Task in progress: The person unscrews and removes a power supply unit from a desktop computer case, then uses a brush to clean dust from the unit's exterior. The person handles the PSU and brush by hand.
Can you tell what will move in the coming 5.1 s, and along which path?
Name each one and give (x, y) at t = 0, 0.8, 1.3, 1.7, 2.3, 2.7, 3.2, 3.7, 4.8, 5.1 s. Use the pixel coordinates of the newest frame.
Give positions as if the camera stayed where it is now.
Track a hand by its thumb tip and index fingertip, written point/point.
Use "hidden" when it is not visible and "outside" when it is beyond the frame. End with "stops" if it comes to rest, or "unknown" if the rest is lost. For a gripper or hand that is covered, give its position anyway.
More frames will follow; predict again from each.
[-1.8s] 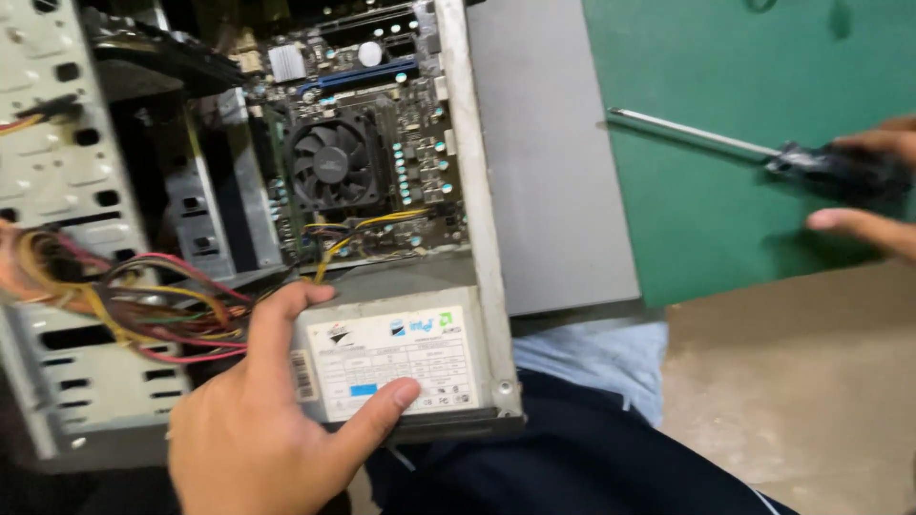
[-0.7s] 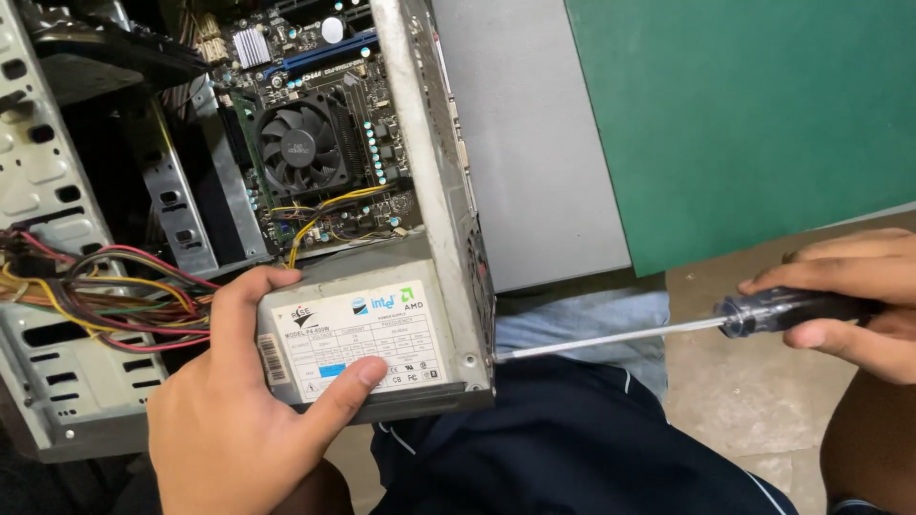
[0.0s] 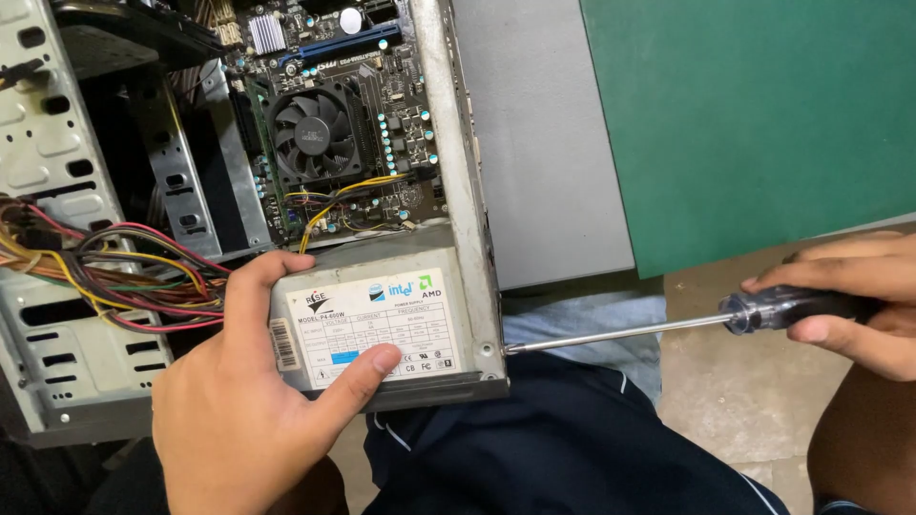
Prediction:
screwdriver with clear and black handle: (723, 318) (723, 309) (764, 326) (773, 296) (767, 317) (781, 310) (771, 334) (786, 338) (798, 385) (789, 376)
right hand: (794, 329)/(750, 281) (791, 289)/(741, 303) (860, 300)/(848, 348) (887, 325)/(866, 307) (851, 299)/(837, 340) (846, 342)/(829, 276) (832, 349)/(799, 263) (840, 377)/(808, 339) (867, 476)/(804, 328) (867, 419)/(805, 351)

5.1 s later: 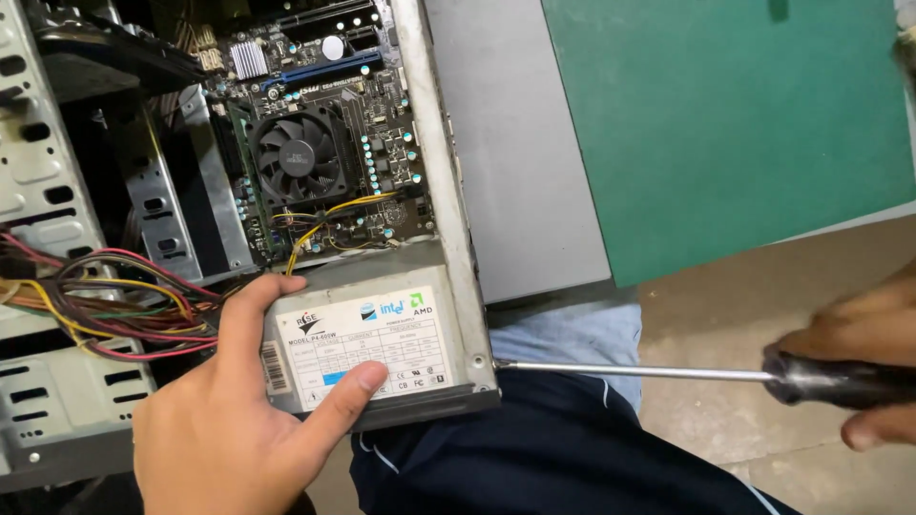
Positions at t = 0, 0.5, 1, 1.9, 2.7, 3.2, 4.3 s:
screwdriver with clear and black handle: (751, 376) (739, 367) (730, 367) (714, 342) (708, 314) (730, 312) (735, 326)
right hand: (821, 412)/(764, 352) (803, 378)/(765, 371) (740, 391)/(757, 288) (783, 345)/(742, 247) (779, 287)/(742, 246) (720, 317)/(808, 267) (734, 358)/(805, 330)

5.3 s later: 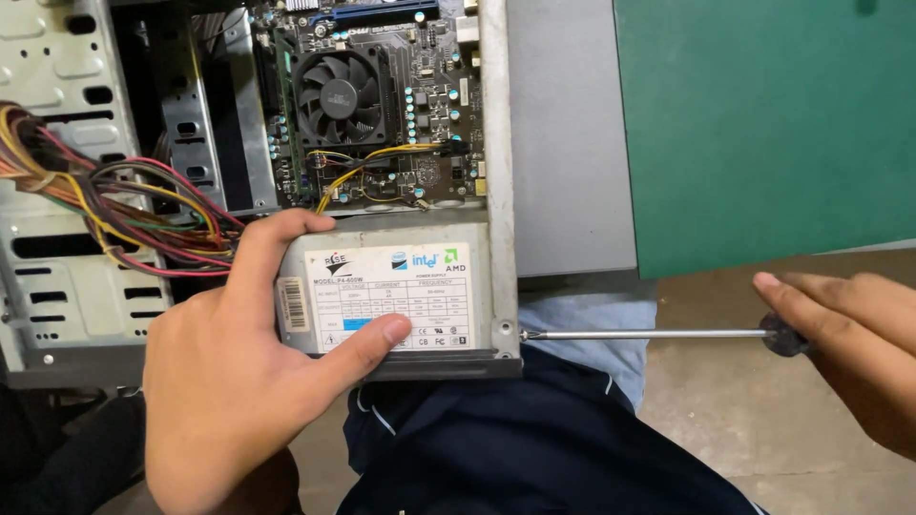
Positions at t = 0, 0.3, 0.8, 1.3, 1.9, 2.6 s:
screwdriver with clear and black handle: (723, 335) (731, 343) (751, 341) (744, 319) (732, 302) (816, 122)
right hand: (817, 322)/(767, 278) (816, 350)/(779, 294) (790, 363)/(808, 313) (803, 311)/(797, 263) (773, 291)/(789, 242) (806, 155)/(839, 132)

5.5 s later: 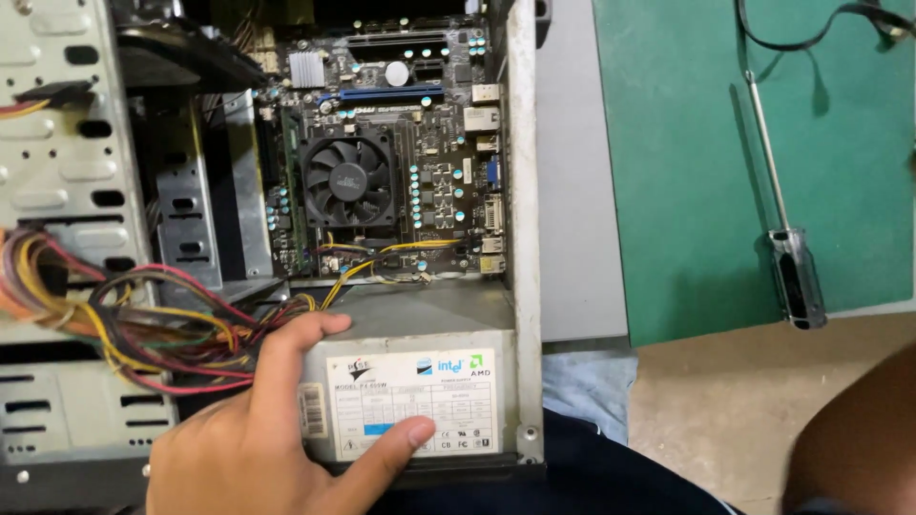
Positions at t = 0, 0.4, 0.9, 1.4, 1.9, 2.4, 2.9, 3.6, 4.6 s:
grey power supply unit with white label: (408, 393) (409, 395) (377, 414) (402, 389) (386, 388) (400, 385) (402, 385) (395, 386) (416, 396)
left hand: (420, 423)/(325, 319) (411, 408)/(334, 324) (374, 395)/(319, 332) (358, 391)/(320, 322) (337, 392)/(301, 321) (349, 385)/(316, 322) (348, 384)/(314, 322) (344, 387)/(308, 324) (270, 425)/(241, 350)

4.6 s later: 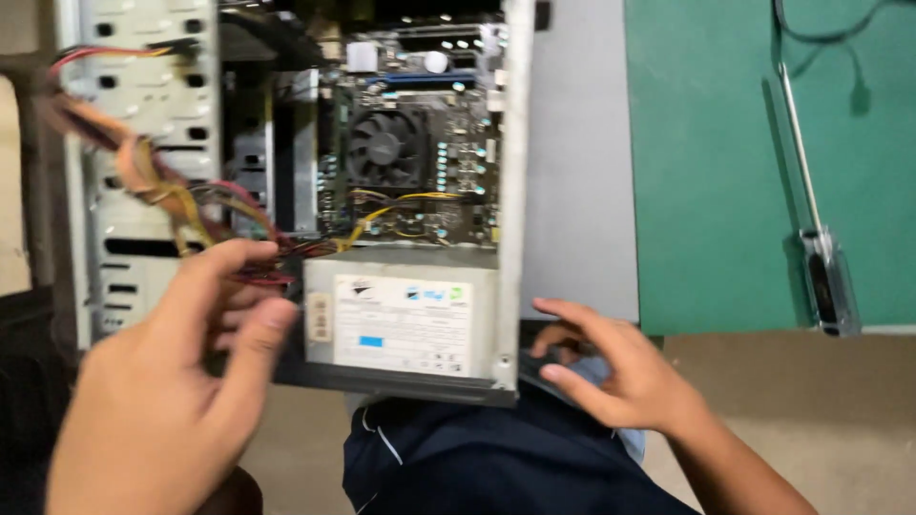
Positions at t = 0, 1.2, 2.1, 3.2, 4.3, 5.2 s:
grey power supply unit with white label: (401, 320) (368, 322) (379, 336) (339, 330) (337, 331) (378, 331)
bundle of multicoloured power cables: (165, 193) (217, 94) (217, 94) (211, 68) (215, 92) (152, 170)
left hand: (279, 312)/(268, 256) (290, 310)/(289, 273) (248, 217)/(262, 242) (308, 250)/(267, 219) (221, 212)/(244, 249) (186, 258)/(180, 301)
right hand: (548, 371)/(535, 304) (441, 353)/(327, 290) (288, 343)/(340, 271) (262, 368)/(307, 293) (276, 374)/(284, 262) (286, 313)/(323, 276)

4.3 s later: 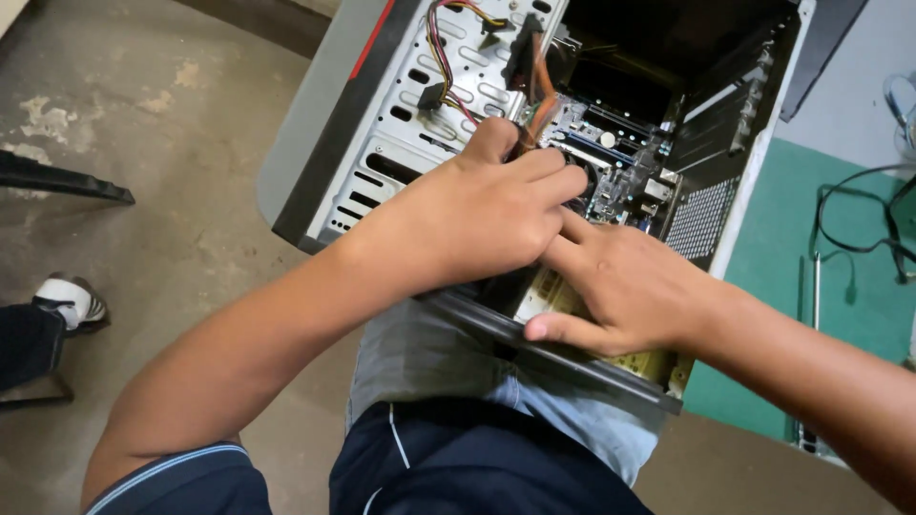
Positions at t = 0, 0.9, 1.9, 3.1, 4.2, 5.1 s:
grey power supply unit with white label: (580, 315) (600, 327) (589, 322) (576, 312) (600, 297) (565, 307)
bundle of multicoloured power cables: (537, 100) (484, 127) (484, 113) (522, 133) (595, 137) (578, 148)
left hand: (536, 190)/(527, 223) (529, 214)/(505, 243) (516, 189)/(528, 209) (504, 316)/(587, 233) (595, 328)/(647, 312) (582, 340)/(598, 277)
right hand: (530, 331)/(525, 244) (541, 286)/(543, 268) (523, 251)/(549, 260) (695, 362)/(625, 336) (728, 372)/(680, 321) (623, 378)/(596, 239)

